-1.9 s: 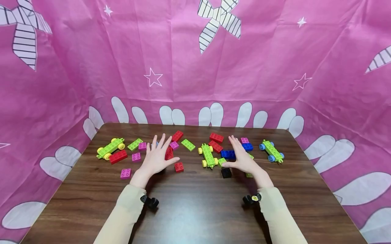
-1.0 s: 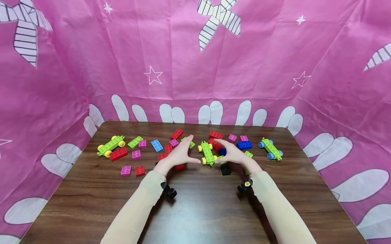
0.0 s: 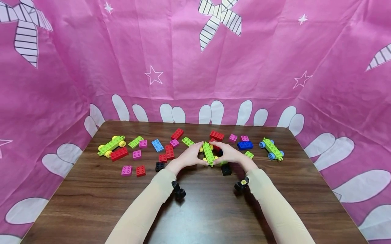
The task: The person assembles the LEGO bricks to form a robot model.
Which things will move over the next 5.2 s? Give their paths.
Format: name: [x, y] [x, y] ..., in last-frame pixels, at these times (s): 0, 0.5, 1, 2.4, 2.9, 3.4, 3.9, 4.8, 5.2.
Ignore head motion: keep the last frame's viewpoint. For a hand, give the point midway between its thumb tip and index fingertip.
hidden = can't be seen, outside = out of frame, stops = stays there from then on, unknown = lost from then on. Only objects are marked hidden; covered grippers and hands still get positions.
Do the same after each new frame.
lime green car base with yellow wheels: [208, 154] [208, 157] [208, 162] [208, 175] stops
right hand: [214, 153] [214, 157] [214, 162] [213, 177] [213, 178] [223, 160] [235, 144] [238, 137] [237, 137]

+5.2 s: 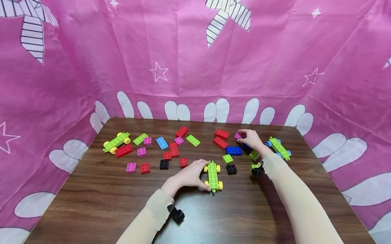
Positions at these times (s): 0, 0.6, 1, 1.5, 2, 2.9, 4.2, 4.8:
small pink square brick: [238, 136] [238, 135] [237, 133] [227, 141] [216, 151] [214, 166] stops
right hand: [243, 136] [243, 135] [242, 133] [231, 141] [220, 152] [216, 168] stops

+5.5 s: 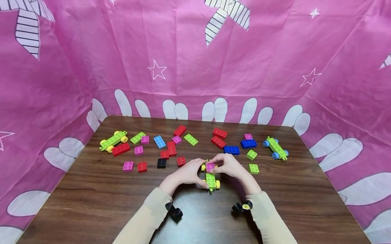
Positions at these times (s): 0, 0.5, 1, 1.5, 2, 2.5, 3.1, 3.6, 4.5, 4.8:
left hand: [212, 175] [213, 175] [212, 175] [212, 174] [206, 162] [198, 143] stops

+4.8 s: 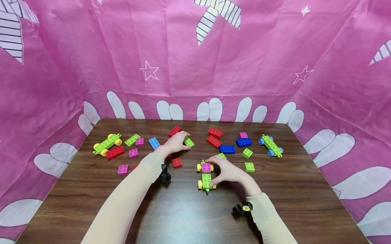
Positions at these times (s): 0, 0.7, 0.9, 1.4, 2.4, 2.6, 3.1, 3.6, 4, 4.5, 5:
lime green rectangular plate: [189, 142] [189, 142] [189, 142] [193, 142] [202, 153] [203, 158] [204, 162] [205, 166] stops
left hand: [194, 142] [192, 142] [192, 142] [197, 142] [206, 154] [208, 158] [209, 164] [211, 168] stops

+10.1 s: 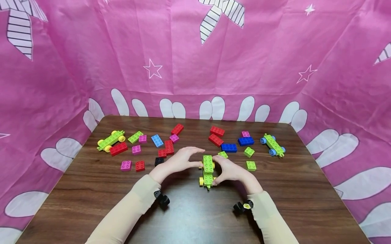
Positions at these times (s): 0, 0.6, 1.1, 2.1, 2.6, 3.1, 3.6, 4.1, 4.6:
small red square brick: [178, 158] [178, 158] [178, 158] [180, 160] [185, 156] [194, 152] [201, 154] [205, 155] [207, 156]
left hand: [207, 159] [189, 157] [184, 161] [184, 162] [190, 157] [199, 154] [207, 156] [211, 158] [213, 158]
right hand: [215, 172] [215, 172] [215, 172] [216, 171] [214, 166] stops

